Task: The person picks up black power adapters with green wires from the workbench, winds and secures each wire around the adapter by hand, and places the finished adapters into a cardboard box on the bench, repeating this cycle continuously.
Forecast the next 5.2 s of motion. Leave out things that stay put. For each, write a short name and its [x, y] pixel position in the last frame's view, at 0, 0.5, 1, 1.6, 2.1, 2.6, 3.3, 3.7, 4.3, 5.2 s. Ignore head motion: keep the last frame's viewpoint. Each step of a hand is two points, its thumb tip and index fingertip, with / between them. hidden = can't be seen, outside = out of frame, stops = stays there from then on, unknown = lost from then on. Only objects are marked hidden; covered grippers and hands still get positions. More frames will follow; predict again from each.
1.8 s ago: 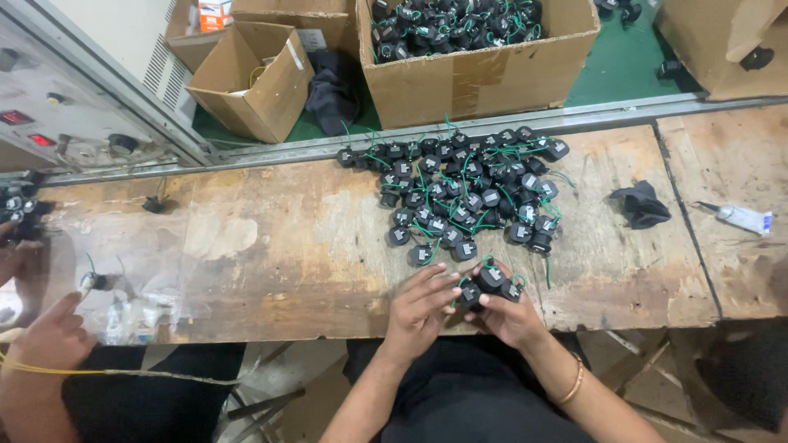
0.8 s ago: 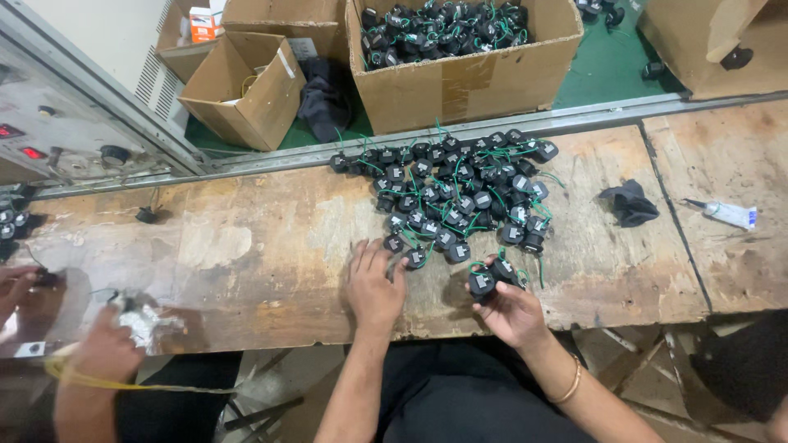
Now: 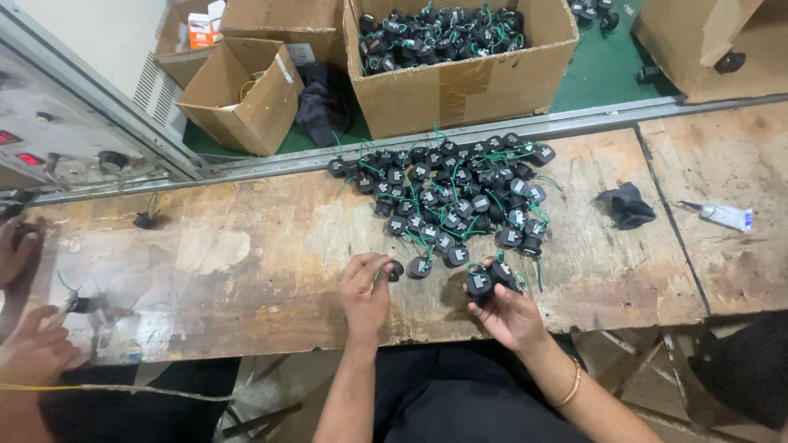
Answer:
first bunch of black adapters with green wires: [491, 279] [486, 289] [483, 290] [496, 274] [471, 285] [477, 284] [474, 288] [477, 287] [470, 297] [478, 285]
black adapter with green wire: [393, 269] [459, 308] [457, 292] hidden hidden hidden hidden hidden hidden hidden
black adapter with green wire: [396, 226] [396, 226] [396, 226] [396, 226] [435, 290] [463, 290] [460, 297] [462, 293] hidden hidden
black adapter with green wire: [419, 267] [419, 267] [419, 267] [419, 267] [419, 267] [419, 267] [419, 267] [419, 267] [419, 267] [381, 268]
left hand: [390, 265]/[390, 255] [454, 285]/[451, 279] [452, 304]/[441, 299] [403, 249]/[405, 229] [427, 275]/[426, 256] [446, 294]/[450, 282] [453, 290]/[441, 276] [457, 299]/[455, 285] [453, 287]/[451, 283] [398, 269]/[363, 236]
right hand: [500, 288]/[488, 263] [477, 312]/[476, 273] [464, 313]/[471, 275] [500, 286]/[496, 255] [480, 301]/[468, 257] [459, 306]/[469, 257] [451, 314]/[472, 262] [450, 312]/[471, 261] [450, 314]/[464, 268] [476, 310]/[478, 252]

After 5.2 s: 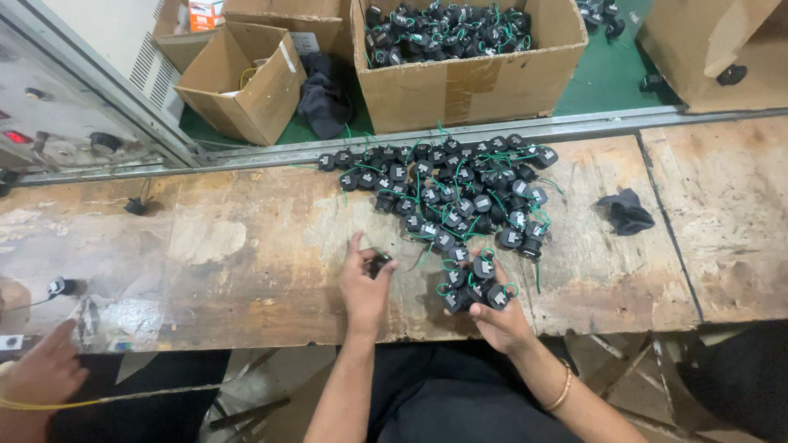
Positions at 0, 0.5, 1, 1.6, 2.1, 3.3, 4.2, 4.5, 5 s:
first bunch of black adapters with green wires: [477, 285] [472, 288] [472, 289] [469, 296] [467, 293] [436, 18] hidden hidden hidden
black adapter with green wire: [379, 265] [453, 305] [463, 294] hidden hidden hidden hidden hidden hidden
black adapter with green wire: [414, 223] [414, 223] [414, 223] [414, 223] [414, 223] [414, 223] [414, 223] [414, 223] [453, 291]
left hand: [395, 266]/[361, 232] [448, 293]/[437, 267] [442, 293]/[460, 274] [459, 294]/[445, 292] [403, 255]/[400, 248] [400, 245]/[394, 239] [388, 246]/[395, 234] [395, 245]/[403, 236] [440, 272]/[448, 265]
right hand: [474, 310]/[477, 252] [472, 319]/[465, 255] [472, 307]/[461, 262] [453, 317]/[455, 271] [473, 314]/[465, 266] outside [456, 302]/[450, 288] [443, 313]/[435, 297] [447, 309]/[441, 276]

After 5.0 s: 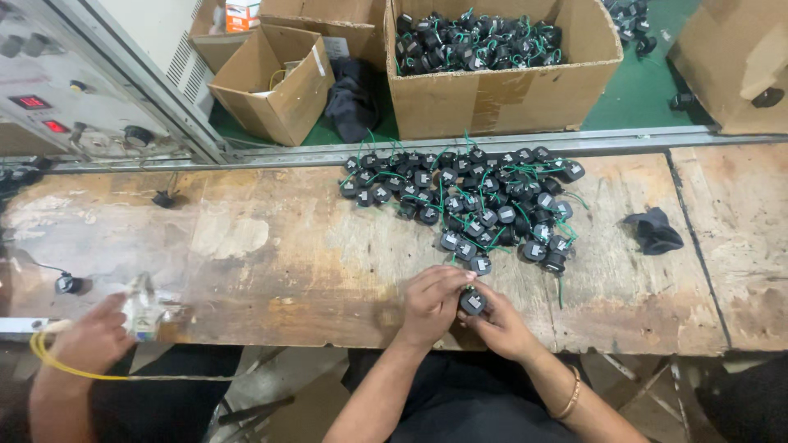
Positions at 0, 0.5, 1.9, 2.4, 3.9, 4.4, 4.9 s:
left hand: [461, 281]/[470, 274] [469, 297]/[453, 293] [459, 308]/[453, 294] [466, 298]/[469, 290] [463, 314]/[465, 302] [465, 280]/[456, 271] [479, 299]/[473, 288]
right hand: [463, 318]/[458, 284] [457, 324]/[460, 302] [464, 312]/[467, 290] [460, 313]/[465, 295] [457, 319]/[463, 300] [454, 320]/[462, 300] [459, 312]/[467, 289]

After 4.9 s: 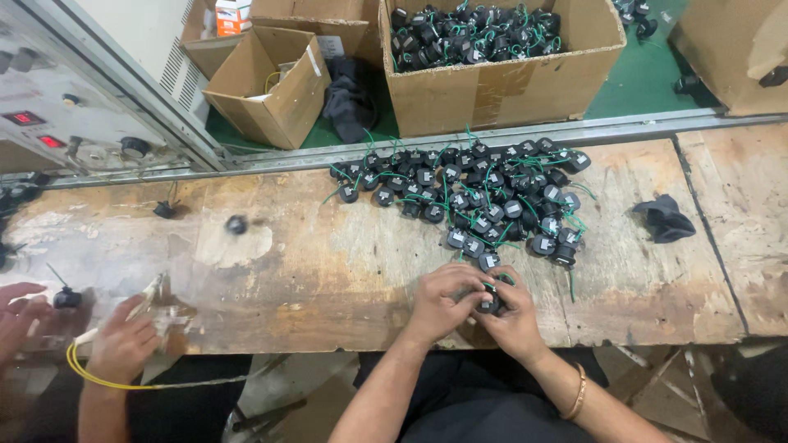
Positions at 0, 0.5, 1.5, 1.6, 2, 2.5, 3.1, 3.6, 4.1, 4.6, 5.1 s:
black adapter with green wire: [488, 302] [498, 306] [501, 310] [502, 308] [503, 307] [520, 309] [527, 295] [530, 303] [524, 293] stops
black adapter with green wire: [384, 197] [415, 228] [483, 298] [487, 294] [488, 295] [499, 299] [514, 282] [522, 284] [510, 277] [513, 282] hidden
black adapter with green wire: [411, 209] [411, 209] [411, 209] [411, 209] [411, 209] [410, 208] [489, 291] [500, 279] [488, 297] [493, 300] hidden
black adapter with green wire: hidden hidden hidden hidden hidden [427, 196] [427, 196] [427, 196] [427, 196] [429, 201] [488, 291]
left hand: [489, 296]/[482, 285] [399, 206]/[400, 193] [474, 293]/[481, 283] [474, 301]/[479, 288] [493, 283]/[481, 271] [412, 208]/[412, 192] [484, 264]/[490, 257] [490, 283]/[484, 271] [493, 281]/[483, 272] [426, 214]/[423, 202] [487, 274]/[494, 265]
right hand: [469, 310]/[476, 286] [467, 311]/[486, 299] [473, 314]/[477, 288] [476, 311]/[481, 283] [476, 309]/[481, 283] [491, 318]/[498, 286] [507, 298]/[499, 273] [496, 291]/[515, 268] [497, 295]/[500, 267] [508, 301]/[500, 271] [506, 296]/[506, 263]

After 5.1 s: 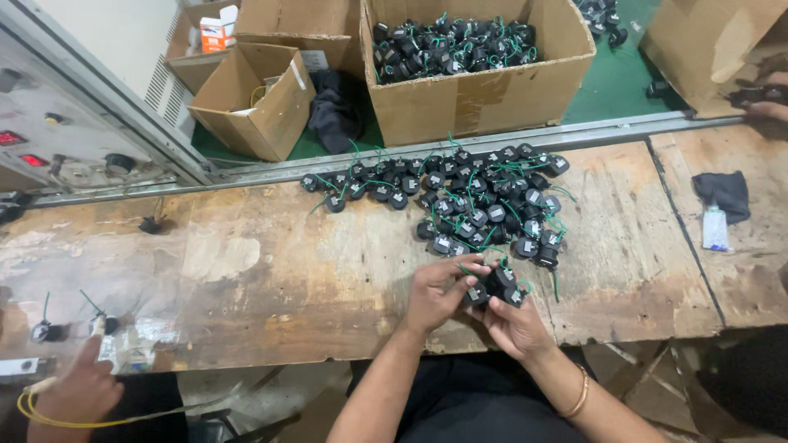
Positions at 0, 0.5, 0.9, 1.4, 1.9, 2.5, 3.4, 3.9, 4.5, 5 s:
black adapter with green wire: [513, 295] [523, 293] [513, 305] [517, 295] [498, 299] [498, 304] [507, 297] [499, 299] [491, 303] [493, 303]
black adapter with green wire: [426, 229] [426, 229] [426, 229] [421, 231] [442, 278] [470, 295] hidden hidden hidden hidden
black adapter with green wire: hidden [459, 251] [459, 251] [459, 251] [459, 251] [459, 251] [459, 251] [411, 252] [467, 306] [472, 303]
left hand: [474, 277]/[480, 268] [463, 292]/[473, 281] [473, 290]/[456, 286] [406, 230]/[391, 214] [429, 263]/[419, 247] [451, 296]/[462, 287] [440, 276]/[429, 261] [404, 262]/[405, 259] [456, 283]/[460, 278] [451, 300]/[470, 288]
right hand: [494, 299]/[493, 267] [498, 301]/[505, 267] [483, 311]/[498, 273] [504, 305]/[497, 269] [478, 310]/[476, 267] [471, 313]/[477, 266] [490, 308]/[488, 262] [483, 308]/[480, 260] [485, 321]/[469, 265] [481, 318]/[472, 265]

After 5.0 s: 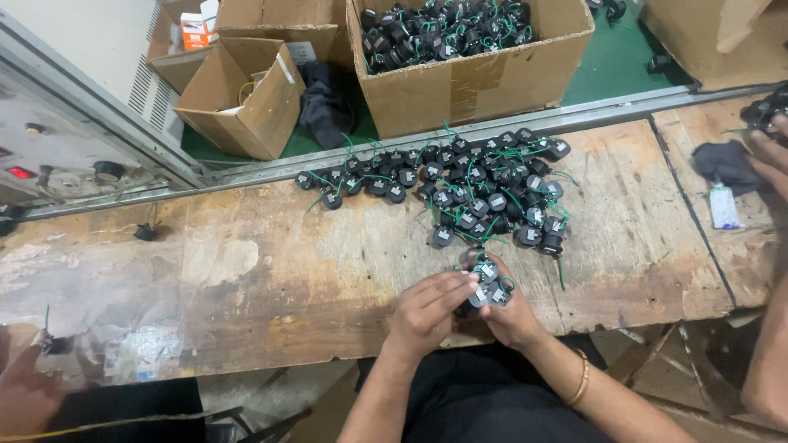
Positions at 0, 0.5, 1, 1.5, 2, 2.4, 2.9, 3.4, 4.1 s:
black adapter with green wire: [497, 294] [496, 297] [496, 295] [502, 291] [516, 276] [526, 88] hidden hidden hidden
black adapter with green wire: [441, 235] [441, 235] [441, 235] [441, 235] [441, 235] [441, 235] [441, 235] [448, 248] [472, 278]
left hand: [455, 294]/[474, 282] [471, 291]/[462, 268] [468, 281]/[474, 269] [470, 255]/[468, 241] [440, 218]/[429, 208] [439, 213]/[429, 198] [452, 219]/[438, 196] [442, 231]/[435, 217] [481, 266]/[463, 257]
right hand: [487, 310]/[474, 256] [469, 312]/[482, 255] [472, 311]/[483, 254] [513, 299]/[494, 249] [538, 276]/[493, 236] [549, 49]/[521, 44] outside [471, 290]/[475, 242] [468, 287]/[469, 264]

